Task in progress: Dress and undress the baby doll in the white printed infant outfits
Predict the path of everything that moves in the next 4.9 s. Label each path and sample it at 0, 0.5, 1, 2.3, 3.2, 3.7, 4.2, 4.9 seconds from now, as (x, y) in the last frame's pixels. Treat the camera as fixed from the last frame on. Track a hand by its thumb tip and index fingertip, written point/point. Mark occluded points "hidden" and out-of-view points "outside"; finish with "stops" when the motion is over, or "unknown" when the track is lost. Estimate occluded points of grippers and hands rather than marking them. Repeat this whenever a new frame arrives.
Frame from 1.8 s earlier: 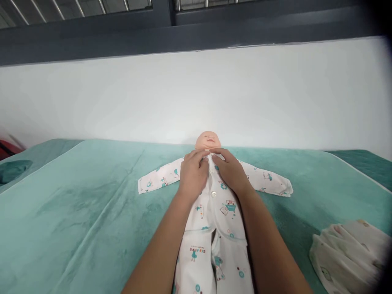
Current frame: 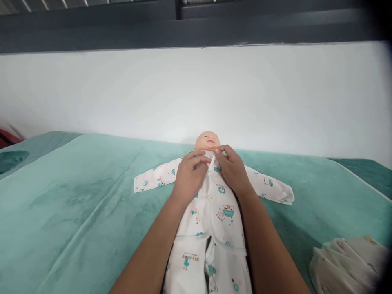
baby doll: (209, 206) (209, 206) (209, 206) (209, 206) (209, 206) (209, 206) (209, 206) (202, 200)
white baby shirt with teal print: (210, 196) (209, 198) (209, 199) (209, 198) (242, 197) (242, 199) (243, 196) (170, 198)
left hand: (204, 163)/(214, 163) (206, 176)/(213, 172) (208, 175)/(213, 173) (211, 202)/(212, 199) (172, 180)/(169, 182) (184, 166)/(185, 158) (167, 162)/(167, 167) (165, 163)/(167, 168)
right hand: (216, 151)/(214, 157) (217, 152)/(215, 160) (218, 161)/(215, 166) (221, 182)/(219, 193) (243, 178)/(248, 186) (217, 158)/(211, 153) (242, 169)/(234, 159) (172, 174)/(174, 169)

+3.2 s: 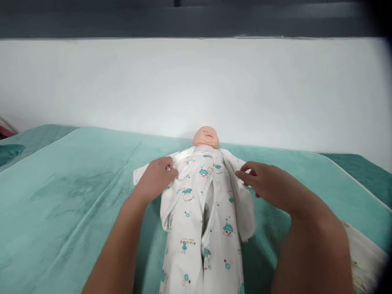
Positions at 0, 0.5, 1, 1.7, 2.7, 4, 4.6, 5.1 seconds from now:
baby doll: (205, 192) (205, 192) (205, 192) (197, 192) (214, 192) (208, 197) (206, 195) (199, 191)
white baby shirt with teal print: (236, 188) (235, 190) (236, 188) (167, 190) (182, 190) (246, 200) (249, 200) (246, 198)
left hand: (170, 173)/(168, 174) (182, 160)/(183, 152) (165, 156)/(165, 160) (163, 157)/(165, 162) (157, 159)/(159, 162) (214, 162)/(219, 158) (238, 174)/(237, 170) (228, 161)/(231, 159)
right hand: (238, 171)/(242, 179) (214, 152)/(208, 148) (237, 163)/(230, 154) (170, 167)/(172, 163) (200, 144)/(196, 145) (241, 163)/(238, 159) (245, 164)/(243, 163) (257, 168)/(251, 167)

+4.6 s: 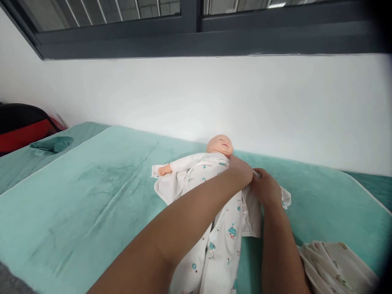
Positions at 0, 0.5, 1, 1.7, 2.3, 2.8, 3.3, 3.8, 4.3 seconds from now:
baby doll: (211, 196) (205, 191) (201, 191) (208, 187) stops
white baby pants with teal print: (214, 249) (214, 249) (214, 249) (195, 216) (198, 211) (202, 239) outside outside outside
left hand: (243, 180)/(243, 177) (233, 167)/(238, 166) (232, 166)/(237, 162) (211, 174)/(208, 157) (212, 168)/(207, 170) (210, 168)/(202, 168) (191, 205)/(185, 191) (188, 207)/(180, 207) (177, 224)/(173, 222)
right hand: (251, 172)/(250, 171) (262, 177)/(257, 176) unknown

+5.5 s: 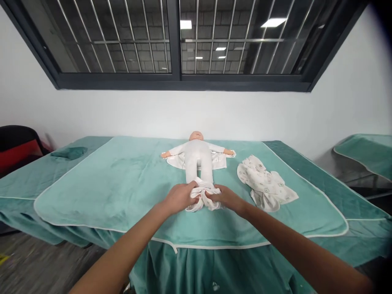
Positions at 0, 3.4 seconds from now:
white baby pants with teal print: (203, 196) (170, 177)
left hand: (197, 200)/(197, 190) (143, 156)/(144, 150)
right hand: (206, 195)/(209, 197) (172, 139)/(175, 141)

